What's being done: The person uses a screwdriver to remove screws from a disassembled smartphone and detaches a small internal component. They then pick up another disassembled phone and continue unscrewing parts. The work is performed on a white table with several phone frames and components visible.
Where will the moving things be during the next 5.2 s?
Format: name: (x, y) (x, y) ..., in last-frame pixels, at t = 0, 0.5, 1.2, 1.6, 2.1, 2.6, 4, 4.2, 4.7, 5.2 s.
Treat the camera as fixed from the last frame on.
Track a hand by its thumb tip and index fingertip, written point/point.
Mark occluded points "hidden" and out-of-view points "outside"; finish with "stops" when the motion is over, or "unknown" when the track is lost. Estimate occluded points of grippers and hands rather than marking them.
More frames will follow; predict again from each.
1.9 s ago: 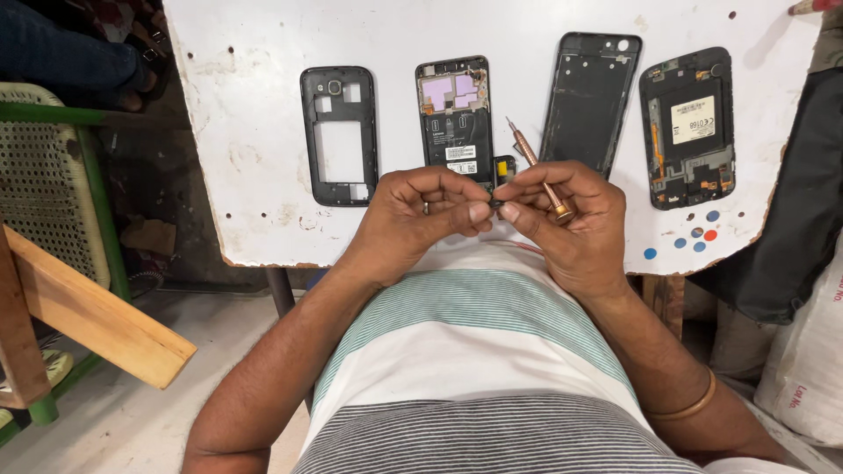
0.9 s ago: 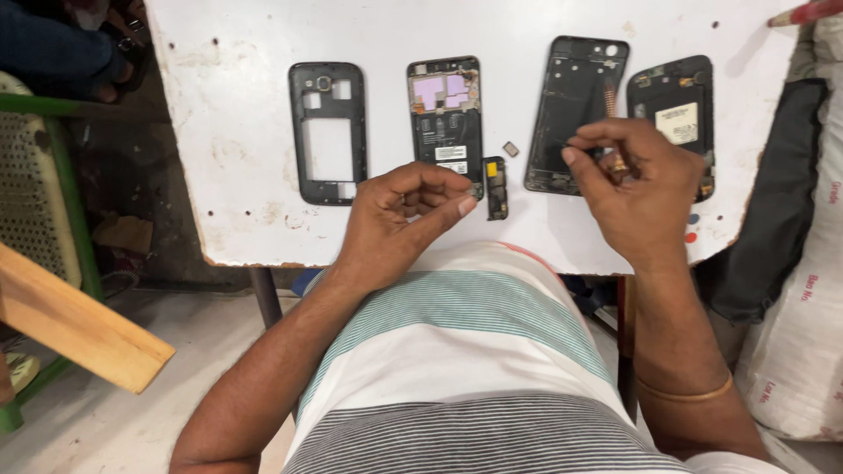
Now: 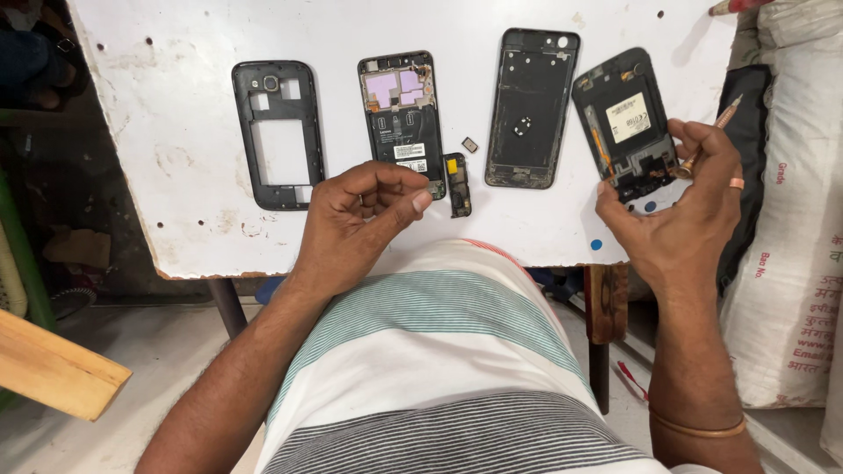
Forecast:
copper precision screwdriver: (710, 136) (735, 150) (754, 149) (786, 183) (666, 156) (565, 145) (520, 234) (523, 239) (515, 229) (526, 195)
Samsung phone display assembly with white label: (627, 125) (610, 149) (621, 128) (659, 124) (484, 130) (396, 155) (353, 142) (350, 141) (344, 140) (354, 143)
black phone back cover: (531, 108) (494, 124) (485, 134) (521, 131) (515, 124) stops
left hand: (423, 203)/(423, 189) (449, 213)/(455, 189) (462, 183)/(453, 123) (494, 205)/(525, 122) (467, 156)/(494, 161) (397, 172)/(420, 163) (407, 195)/(410, 161) (401, 189)/(412, 161) (404, 194)/(415, 183) (404, 187)/(416, 171)
right hand: (609, 186)/(688, 136) (602, 205)/(704, 152) (626, 190)/(721, 156) (653, 196)/(760, 170) (531, 220)/(624, 178) (493, 215)/(540, 157) (529, 240)/(529, 213) (525, 242)/(529, 219) (516, 234)/(516, 210) (541, 192)/(527, 191)

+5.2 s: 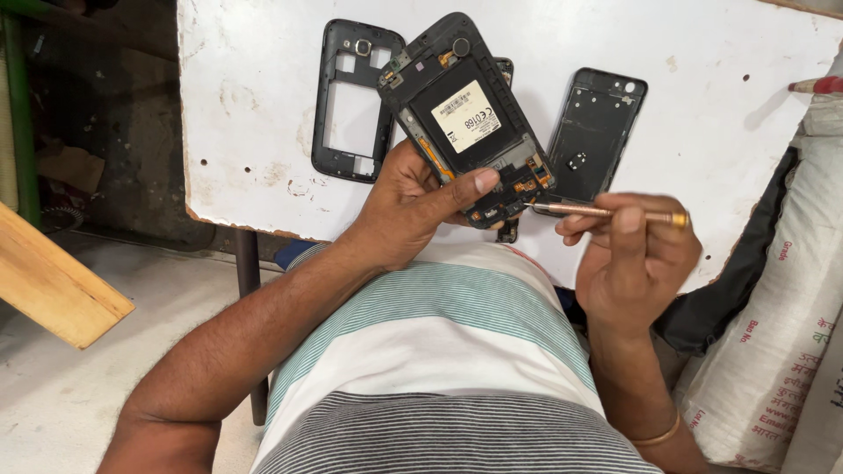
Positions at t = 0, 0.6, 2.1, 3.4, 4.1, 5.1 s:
copper precision screwdriver: (606, 213) (601, 225) (569, 235) (614, 218) (630, 207) (621, 214)
Samsung phone display assembly with white label: (466, 121) (463, 124) (480, 131) (501, 158) (498, 161) (497, 151)
left hand: (488, 177)/(497, 163) (488, 188)/(495, 181) (503, 199)/(512, 185) (514, 226)/(515, 204) (510, 224)/(513, 201) (512, 210)/(504, 190)
right hand: (626, 214)/(604, 209) (620, 222)/(604, 212) (544, 213)/(553, 204) (573, 203)/(575, 207) (600, 202)/(575, 201) (565, 202)/(567, 195)

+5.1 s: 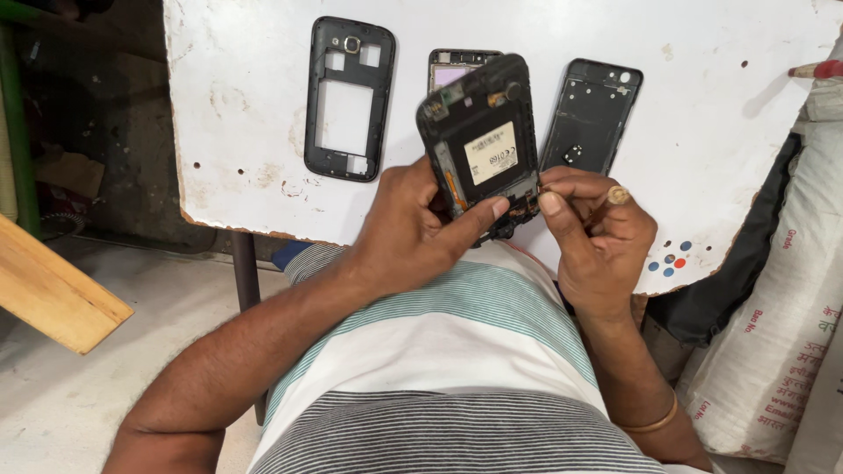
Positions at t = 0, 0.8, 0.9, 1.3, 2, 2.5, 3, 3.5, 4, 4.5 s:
copper precision screwdriver: (606, 207) (556, 289) (555, 287) (543, 297) (623, 260) (631, 224) (575, 232) (570, 235) (643, 195) (620, 227)
Samsung phone display assembly with white label: (481, 149) (446, 220) (449, 218) (448, 215) (497, 157) (498, 149) (499, 170) (502, 175) (545, 189) (492, 185)
left hand: (497, 207)/(489, 188) (472, 195)/(490, 134) (475, 199)/(492, 137) (457, 177)/(495, 120) (475, 179)/(496, 167) (472, 175)/(491, 152) (470, 166)/(499, 123) (468, 166)/(497, 121) (490, 214)/(507, 177) (444, 179)/(439, 143)
right hand: (551, 197)/(553, 190) (519, 233)/(529, 239) (520, 233)/(531, 239) (515, 239)/(523, 246) (565, 215)/(592, 199) (586, 226)/(578, 208) (528, 262)/(522, 224) (521, 259)/(517, 222) (596, 193)/(593, 197) (559, 223)/(573, 206)

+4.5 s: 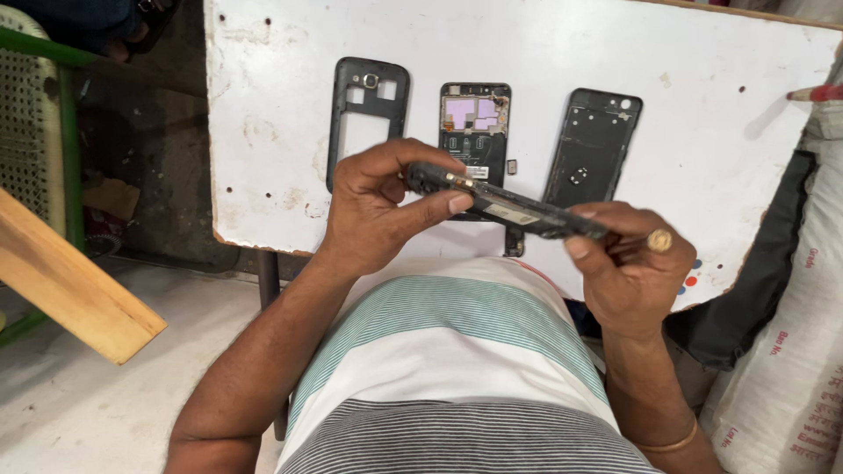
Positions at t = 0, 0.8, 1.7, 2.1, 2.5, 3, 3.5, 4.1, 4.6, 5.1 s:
copper precision screwdriver: (632, 245) (533, 302) (515, 323) (525, 328) (548, 281) (545, 320) (565, 337) (572, 334) (627, 216) (616, 227)
Samsung phone display assembly with white label: (507, 205) (464, 201) (464, 202) (465, 208) (471, 246) (481, 264) (487, 285) (477, 275) (419, 210) (417, 192)
left hand: (462, 201)/(456, 167) (462, 196)/(453, 91) (433, 157)/(477, 101) (435, 142)/(518, 119) (450, 209)/(527, 176) (465, 287)/(522, 215) (472, 332)/(526, 255) (458, 291)/(515, 227) (372, 141)/(441, 107) (351, 139)/(427, 95)
right hand: (573, 241)/(586, 225) (486, 303)/(503, 267) (476, 295)/(497, 265) (494, 287)/(509, 267) (514, 232)/(536, 207) (511, 254)/(530, 237) (509, 291)/(546, 267) (511, 283)/(551, 288) (627, 212)/(628, 200) (621, 220)/(629, 209)

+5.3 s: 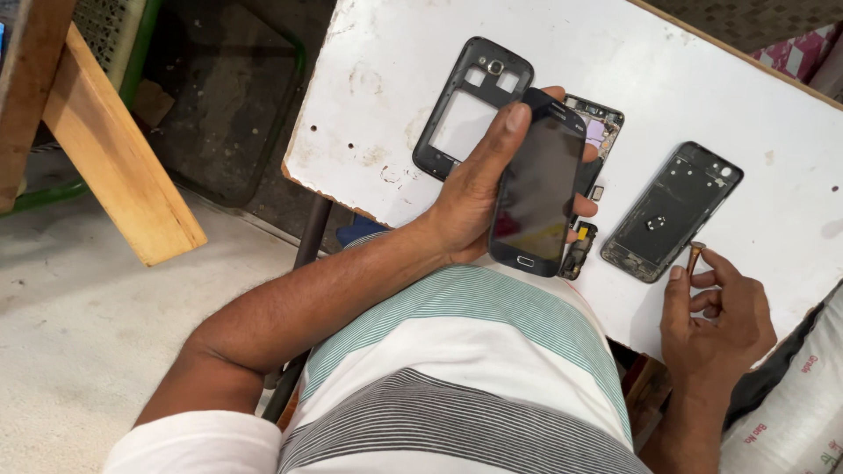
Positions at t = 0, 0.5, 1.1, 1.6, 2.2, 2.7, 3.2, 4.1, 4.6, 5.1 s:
Samsung phone display assembly with white label: (537, 183) (541, 186) (554, 227) (557, 228) (559, 232) (583, 246) (588, 244) (588, 246) (593, 243) (621, 243)
left hand: (515, 113)/(559, 91) (538, 140)/(548, 91) (579, 246)/(571, 132) (592, 266)/(573, 146) (597, 274)/(590, 167) (592, 310)/(613, 197) (582, 346)/(631, 221) (612, 333)/(657, 221) (597, 232)/(604, 168) (582, 252)/(603, 238)
right hand: (680, 273)/(702, 264) (689, 276)/(704, 267) (626, 271)/(633, 262) (560, 289)/(564, 275) (552, 300)/(584, 285) (610, 280)/(627, 269) (618, 281)/(629, 269) (649, 293)/(626, 257) (673, 249)/(658, 226) (706, 220)/(695, 204)

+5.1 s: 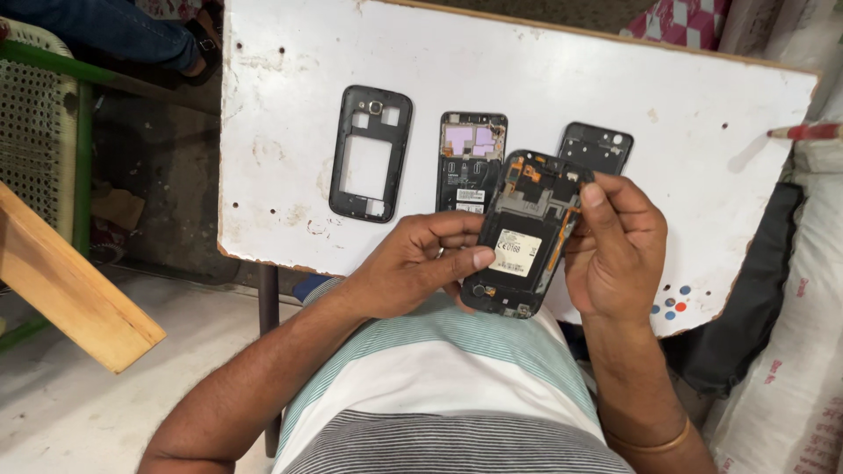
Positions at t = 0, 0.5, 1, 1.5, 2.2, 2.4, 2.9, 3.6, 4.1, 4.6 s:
copper precision screwdriver: (613, 231) (613, 231) (613, 231) (613, 231) (613, 231) (613, 231) (613, 231) (619, 254) (625, 268) (547, 283)
Samsung phone display assembly with white label: (524, 234) (497, 168) (507, 153) (517, 150) (525, 152) (505, 159) (484, 150) (483, 154) (484, 166) (499, 172)
left hand: (484, 255)/(508, 234) (459, 200)/(476, 178) (469, 207)/(464, 146) (476, 231)/(470, 146) (480, 221)/(466, 148) (464, 197)/(481, 173) (459, 195)/(477, 170) (452, 194)/(476, 172) (459, 224)/(478, 180) (472, 255)/(486, 188)
right hand: (594, 191)/(580, 179) (544, 213)/(521, 195) (544, 204)/(522, 180) (552, 201)/(534, 175) (551, 211)/(543, 179) (542, 214)/(532, 186) (599, 257)/(633, 250) (622, 267)/(639, 263) (593, 265)/(623, 252) (526, 270)/(551, 261)

